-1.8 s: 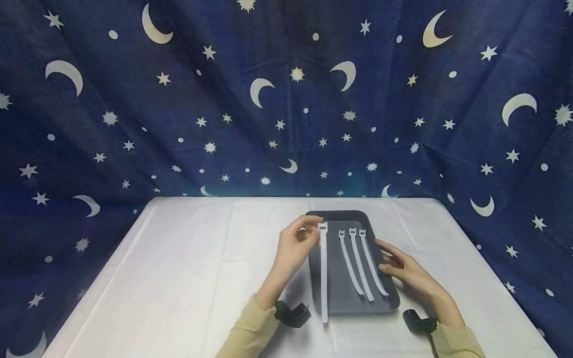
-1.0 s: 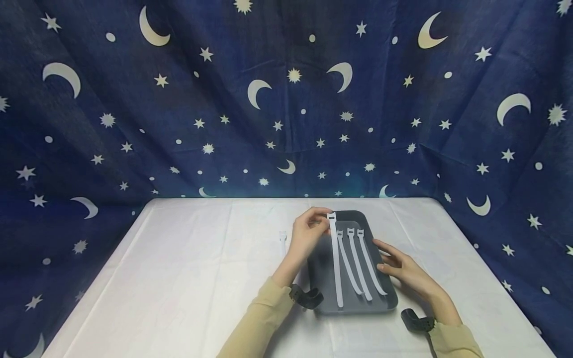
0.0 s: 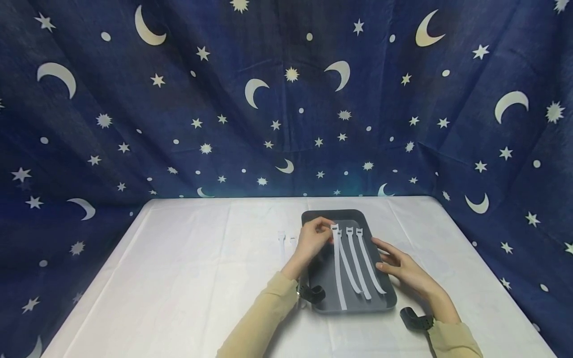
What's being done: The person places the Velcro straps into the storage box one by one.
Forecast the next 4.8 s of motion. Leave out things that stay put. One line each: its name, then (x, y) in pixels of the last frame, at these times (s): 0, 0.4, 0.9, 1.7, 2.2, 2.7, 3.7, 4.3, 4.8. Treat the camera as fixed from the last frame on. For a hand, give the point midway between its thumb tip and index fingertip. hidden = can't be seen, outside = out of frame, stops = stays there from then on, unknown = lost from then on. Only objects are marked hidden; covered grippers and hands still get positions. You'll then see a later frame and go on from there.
left hand: (335, 230) (333, 235) (333, 236) (330, 233) (330, 230) (331, 230) (312, 228) (300, 226) (286, 222)

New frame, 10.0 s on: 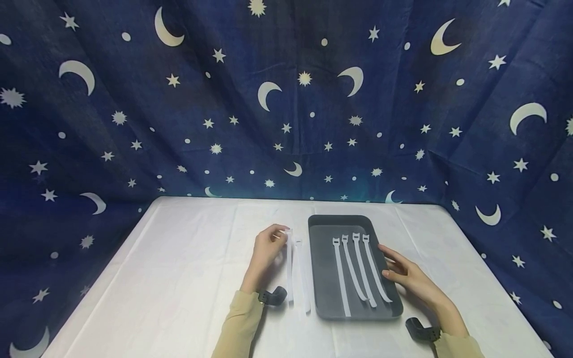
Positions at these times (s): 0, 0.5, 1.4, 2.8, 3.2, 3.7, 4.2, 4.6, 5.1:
white Velcro strap: (289, 266) (290, 266) (291, 264) (315, 269) (322, 272) (327, 266) (330, 261) (328, 258) (327, 256)
left hand: (288, 234) (289, 232) (290, 226) (311, 229) (314, 233) (324, 231) (329, 229) stops

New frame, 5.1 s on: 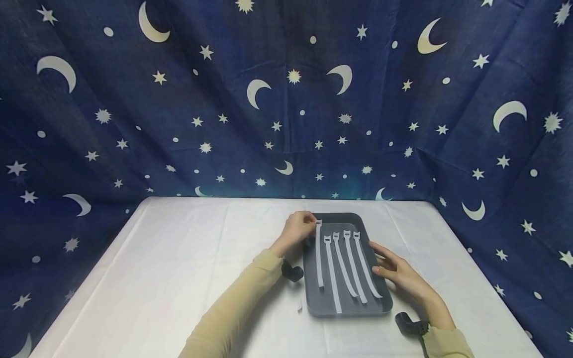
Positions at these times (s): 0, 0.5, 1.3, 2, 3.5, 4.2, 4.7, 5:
white Velcro strap: (297, 290) (297, 290) (297, 290) (297, 290) (297, 290) (297, 290) (285, 273) (284, 273)
left hand: (318, 225) (317, 226) (317, 225) (307, 226) (283, 232) (287, 236) stops

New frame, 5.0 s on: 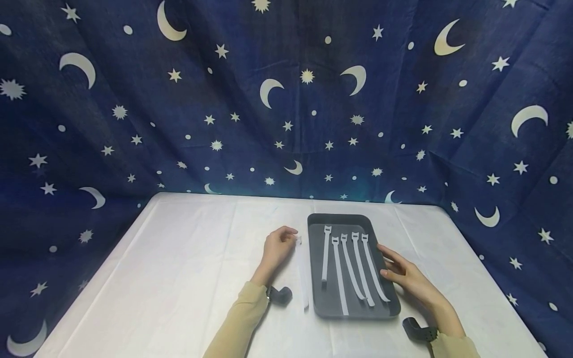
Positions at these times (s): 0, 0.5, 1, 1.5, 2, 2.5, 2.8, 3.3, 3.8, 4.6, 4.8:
white Velcro strap: (303, 272) (303, 270) (304, 271) (304, 271) (306, 271) (308, 271) (308, 272) (309, 271) (309, 269) (323, 269) (324, 265)
left hand: (296, 237) (295, 236) (296, 236) (296, 234) (298, 232) (300, 231) (300, 231) (300, 228) (300, 225) (314, 218) (315, 215)

